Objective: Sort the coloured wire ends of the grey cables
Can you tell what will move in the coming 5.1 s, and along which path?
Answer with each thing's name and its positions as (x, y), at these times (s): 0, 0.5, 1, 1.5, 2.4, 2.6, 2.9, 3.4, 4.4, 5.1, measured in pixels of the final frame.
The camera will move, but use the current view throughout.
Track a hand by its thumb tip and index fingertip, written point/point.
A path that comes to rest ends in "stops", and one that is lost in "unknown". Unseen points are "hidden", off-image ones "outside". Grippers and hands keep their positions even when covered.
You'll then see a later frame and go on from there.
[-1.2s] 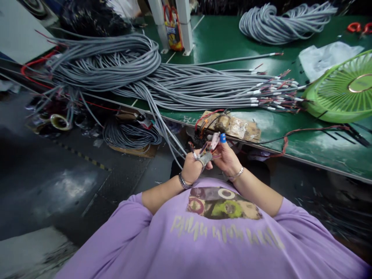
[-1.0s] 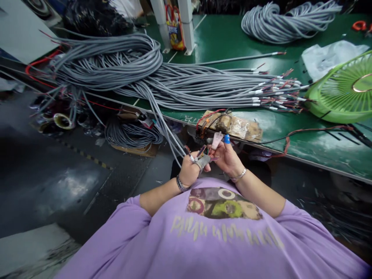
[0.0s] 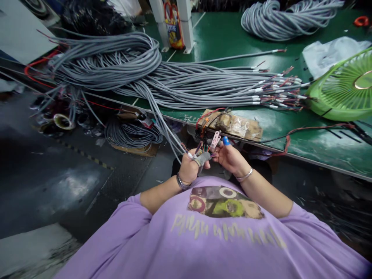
left hand: (209, 152)/(206, 162) (214, 152)/(210, 161) (213, 152)/(211, 162) (214, 160)/(209, 169) (213, 164)/(209, 169) (206, 155)/(205, 160) (204, 153)/(202, 158) (207, 155)/(205, 160) stops
right hand: (220, 138)/(214, 146) (223, 130)/(213, 141) (224, 130)/(214, 139) (213, 155)/(211, 155) (207, 155)/(209, 156) (207, 153)/(210, 154) (208, 155)/(210, 155) (209, 151)/(211, 151) (206, 152)/(208, 154) (207, 153)/(209, 156)

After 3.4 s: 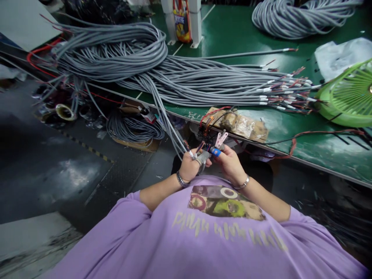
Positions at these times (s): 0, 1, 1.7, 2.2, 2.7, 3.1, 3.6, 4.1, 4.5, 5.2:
left hand: (210, 154)/(208, 159) (210, 154)/(207, 161) (211, 156)/(206, 161) (212, 152)/(209, 157) (218, 153)/(213, 158) (219, 155)/(213, 161) (217, 152)/(212, 159) (218, 152)/(213, 158) (216, 154)/(210, 161) (215, 150)/(212, 156)
right hand: (212, 150)/(214, 150) (210, 150)/(212, 153) (210, 152)/(212, 154) (231, 135)/(220, 145) (227, 129)/(217, 138) (232, 129)/(218, 139) (228, 131)/(218, 141) (228, 128)/(216, 138) (232, 128)/(216, 139) (226, 130)/(219, 139)

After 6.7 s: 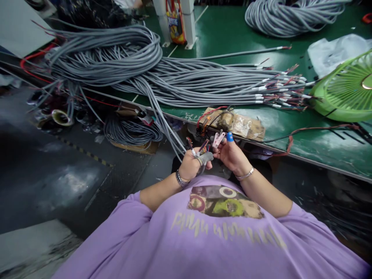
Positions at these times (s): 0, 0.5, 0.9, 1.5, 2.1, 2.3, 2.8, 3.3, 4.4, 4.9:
right hand: (225, 133)/(216, 142) (224, 130)/(215, 141) (219, 151)/(214, 154) (212, 152)/(215, 154) (210, 152)/(215, 155) (218, 146)/(217, 150) (224, 131)/(216, 138) (231, 129)/(215, 140) (227, 129)/(215, 138) (227, 137)/(219, 145)

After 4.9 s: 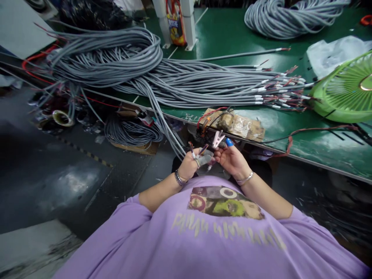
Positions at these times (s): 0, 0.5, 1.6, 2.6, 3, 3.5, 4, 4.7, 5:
left hand: (211, 157)/(210, 157) (214, 167)/(212, 161) (209, 154)/(206, 162) (212, 161)/(208, 168) (214, 161)/(208, 169) (208, 157)/(206, 165) (206, 153)/(204, 161) (208, 157)/(204, 163) (211, 158)/(206, 163)
right hand: (227, 138)/(219, 145) (211, 159)/(213, 157) (211, 156)/(213, 156) (206, 156)/(206, 154) (208, 153)/(210, 154) (208, 156)/(212, 156) (209, 155)/(211, 155) (218, 147)/(221, 150) (222, 136)/(215, 145)

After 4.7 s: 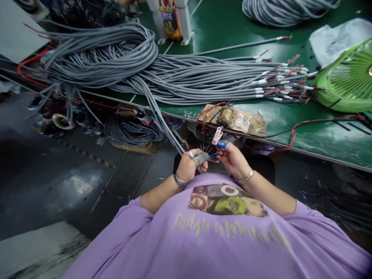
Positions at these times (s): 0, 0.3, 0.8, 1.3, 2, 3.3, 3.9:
left hand: (208, 154)/(205, 161) (212, 155)/(207, 160) (216, 152)/(210, 156) (217, 156)/(210, 162) (219, 151)/(212, 158) (217, 150)/(211, 159) (212, 149)/(210, 154)
right hand: (218, 144)/(222, 147) (222, 132)/(215, 141) (227, 124)/(214, 135) (231, 124)/(214, 136) (225, 122)/(214, 134) (227, 123)/(215, 135) (227, 125)/(216, 135)

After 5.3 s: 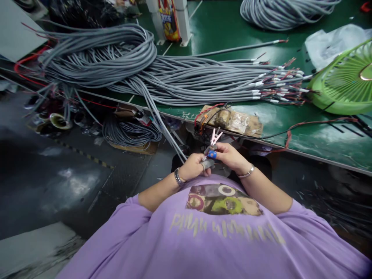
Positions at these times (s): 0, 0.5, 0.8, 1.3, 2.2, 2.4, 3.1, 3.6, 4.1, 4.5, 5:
left hand: (218, 163)/(210, 169) (213, 161)/(210, 168) (206, 156)/(207, 162) (202, 149)/(201, 154) (211, 153)/(208, 160) (213, 154)/(210, 161) (211, 153)/(209, 162) (213, 151)/(210, 160) (211, 156)/(208, 165) (214, 157)/(209, 167) (210, 154)/(208, 163)
right hand: (209, 154)/(209, 154) (207, 154)/(210, 155) (204, 151)/(209, 154) (205, 151)/(210, 152) (223, 127)/(212, 136) (222, 126)/(213, 135) (222, 127)/(213, 138) (224, 125)/(213, 135) (215, 149)/(209, 151) (209, 153)/(209, 153) (220, 137)/(214, 145)

